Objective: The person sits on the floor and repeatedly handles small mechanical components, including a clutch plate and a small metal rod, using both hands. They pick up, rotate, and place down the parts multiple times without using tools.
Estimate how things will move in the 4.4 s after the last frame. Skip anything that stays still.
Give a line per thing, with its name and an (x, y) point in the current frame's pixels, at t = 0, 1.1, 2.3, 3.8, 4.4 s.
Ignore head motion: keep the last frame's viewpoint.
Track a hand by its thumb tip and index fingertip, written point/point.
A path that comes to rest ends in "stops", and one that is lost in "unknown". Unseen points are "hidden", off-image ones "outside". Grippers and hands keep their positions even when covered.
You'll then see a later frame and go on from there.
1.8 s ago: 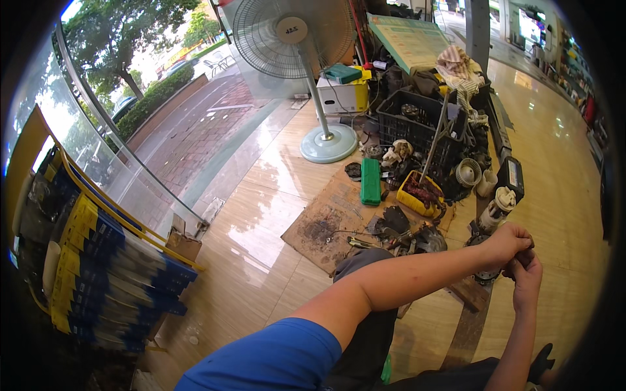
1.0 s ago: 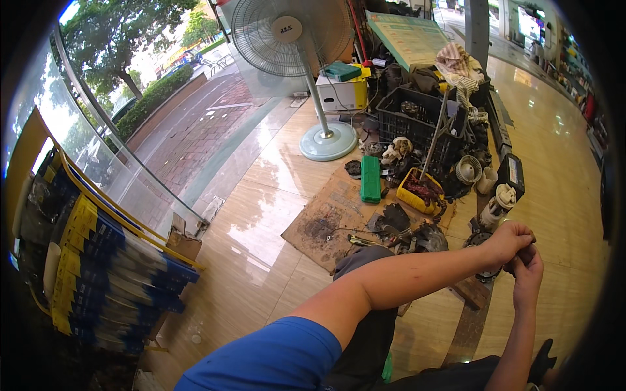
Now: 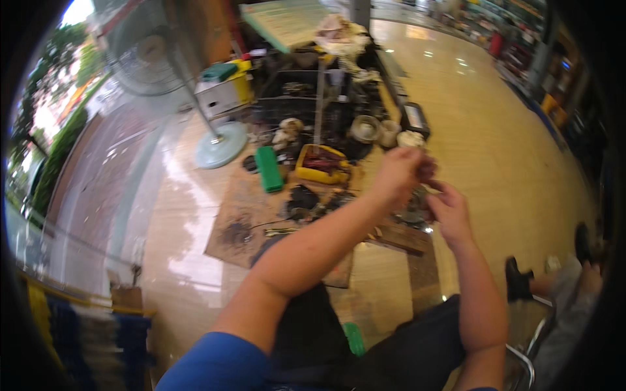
small flat grey-brown piece: hidden (425, 201) (427, 174) (374, 121) (375, 119)
left hand: (417, 149)/(423, 157) (428, 197)/(428, 205) (424, 167)/(429, 175) (370, 117)/(379, 124) (367, 111)/(377, 118)
right hand: (427, 194)/(424, 184) (426, 199)/(426, 207) (416, 198)/(410, 204) (428, 234)/(431, 216) (406, 243)/(404, 233)

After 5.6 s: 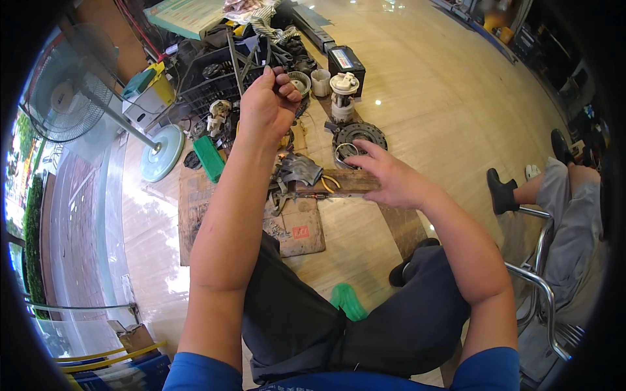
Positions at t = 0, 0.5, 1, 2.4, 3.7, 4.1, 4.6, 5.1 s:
small flat grey-brown piece: (271, 69) (264, 74) (236, 81) (353, 90) (376, 131) (370, 131) (364, 108) (338, 91)
small dark metal rod: hidden hidden (488, 114) (363, 101) (376, 123) (375, 121) (363, 118) (354, 127)
left hand: (267, 65)/(280, 68) (256, 71)/(269, 73) (228, 79)/(239, 78) (341, 85)/(355, 90) (366, 124)/(375, 131) (368, 134)/(372, 140) (357, 107)/(367, 108) (333, 90)/(345, 89)
right hand: (367, 187)/(351, 161) (366, 173)/(362, 167) (493, 111)/(488, 112) (364, 108)/(353, 104) (380, 131)/(380, 132) (376, 125)/(380, 128) (365, 125)/(362, 133) (357, 129)/(355, 136)

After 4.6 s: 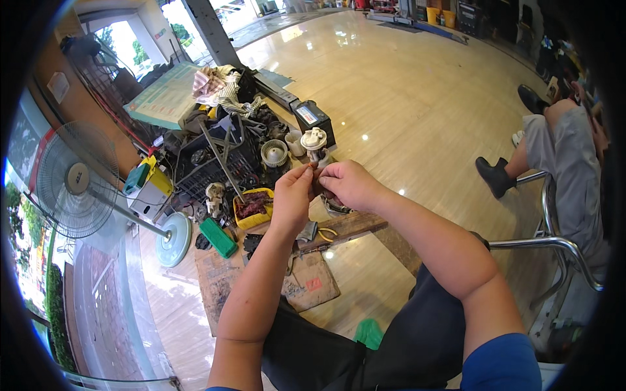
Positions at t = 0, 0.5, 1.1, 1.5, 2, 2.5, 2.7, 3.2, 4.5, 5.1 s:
small flat grey-brown piece: (316, 166) (289, 161) (299, 159) (308, 161) (294, 158) (289, 157) (292, 156) (336, 180) (321, 169) (299, 157)
left hand: (309, 168)/(319, 165) (286, 161)/(295, 157) (294, 162)/(303, 158) (303, 163)/(311, 158) (289, 160)/(298, 155) (282, 158)/(292, 155) (285, 159)/(296, 157) (334, 183)/(338, 193) (317, 168)/(328, 172) (296, 160)/(302, 154)
right hand: (321, 180)/(322, 188) (314, 187)/(316, 192) (313, 190)/(312, 183) (317, 185)/(313, 179) (316, 179)/(315, 177) (316, 183)/(313, 184) (322, 188)/(317, 189) (334, 188)/(338, 188) (327, 175)/(328, 179) (315, 188)/(317, 196)

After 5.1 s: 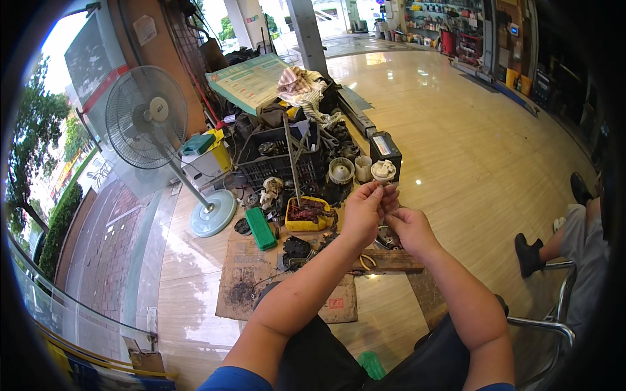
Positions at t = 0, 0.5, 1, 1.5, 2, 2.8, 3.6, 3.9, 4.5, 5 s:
small flat grey-brown piece: (382, 185) (394, 190) (398, 192) (399, 194) (407, 201) (396, 192) (378, 176) (376, 176) (403, 217) (397, 223)
small dark metal rod: hidden hidden hidden hidden hidden hidden (385, 220) (382, 222) (405, 219) (398, 215)
left hand: (380, 187)/(386, 183) (392, 194)/(398, 188) (395, 197)/(402, 191) (394, 198)/(402, 193) (402, 204)/(411, 199) (392, 195)/(400, 191) (373, 178)/(382, 177) (371, 177)/(380, 174) (400, 215)/(405, 219) (394, 229)/(397, 229)
right hand: (386, 216)/(385, 224) (389, 214)/(391, 202) (392, 213)/(394, 205) (395, 218)/(392, 209) (397, 218)/(393, 202) (392, 218)/(390, 209) (389, 218)/(388, 225) (386, 218)/(386, 224) (393, 224)/(397, 230) (399, 215)/(403, 223)

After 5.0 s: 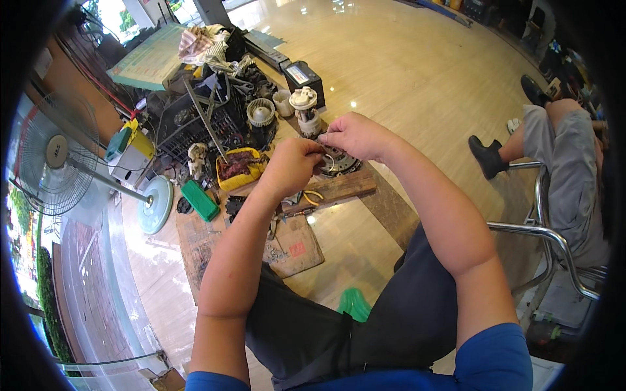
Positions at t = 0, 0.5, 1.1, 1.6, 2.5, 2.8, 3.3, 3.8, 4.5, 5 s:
small flat grey-brown piece: (322, 149) (298, 119) (221, 110) (180, 127) (195, 121) (197, 120) (249, 102) (296, 112) (302, 115) (328, 123)
small dark metal rod: (320, 140) (305, 132) (300, 170) (318, 175) (345, 190) (350, 196) hidden hidden hidden hidden
left hand: (319, 156)/(324, 155) (294, 122)/(304, 117) (213, 112)/(222, 107) (173, 129)/(180, 125) (187, 124)/(194, 120) (191, 124)/(197, 118) (242, 105)/(252, 102) (290, 116)/(300, 113) (299, 116)/(309, 114) (322, 125)/(331, 125)
right hand: (320, 139)/(329, 147) (306, 134)/(304, 141) (301, 166)/(301, 174) (321, 173)/(321, 180) (347, 189)/(347, 194) (354, 193)/(355, 199) (344, 178)/(335, 152) (300, 137)/(299, 134) (301, 139)/(298, 127) (320, 139)/(313, 129)

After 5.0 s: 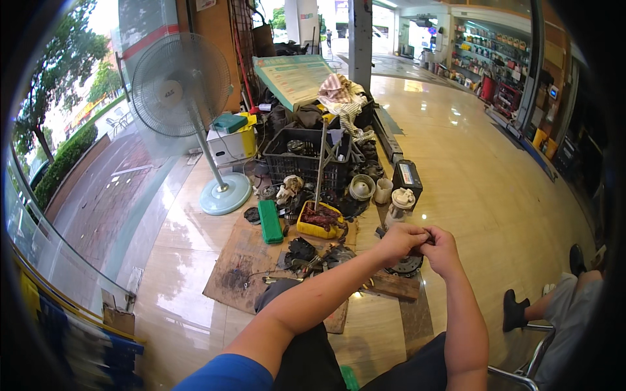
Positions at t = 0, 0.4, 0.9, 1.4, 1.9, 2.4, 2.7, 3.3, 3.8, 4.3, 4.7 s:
small flat grey-brown piece: (429, 236) (425, 228) (427, 226) (430, 226) (431, 225) (430, 229) (430, 231) (432, 234) (424, 225) (413, 215) (419, 219)
left hand: (425, 235)/(430, 238) (425, 228)/(429, 234) (426, 225)/(429, 232) (429, 228)/(432, 234) (430, 227)/(433, 232) (429, 232)/(431, 235) (428, 231)/(431, 235) (430, 233)/(433, 233) (421, 223)/(423, 229) (410, 213)/(415, 219) (416, 217)/(419, 221)
right hand: (417, 243)/(417, 234) (413, 243)/(412, 233) (415, 241)/(414, 230) (415, 241)/(415, 230) (416, 239)/(417, 228) (412, 240)/(416, 228) (412, 239)/(415, 228) (416, 243)/(416, 226) (408, 239)/(407, 233) stops

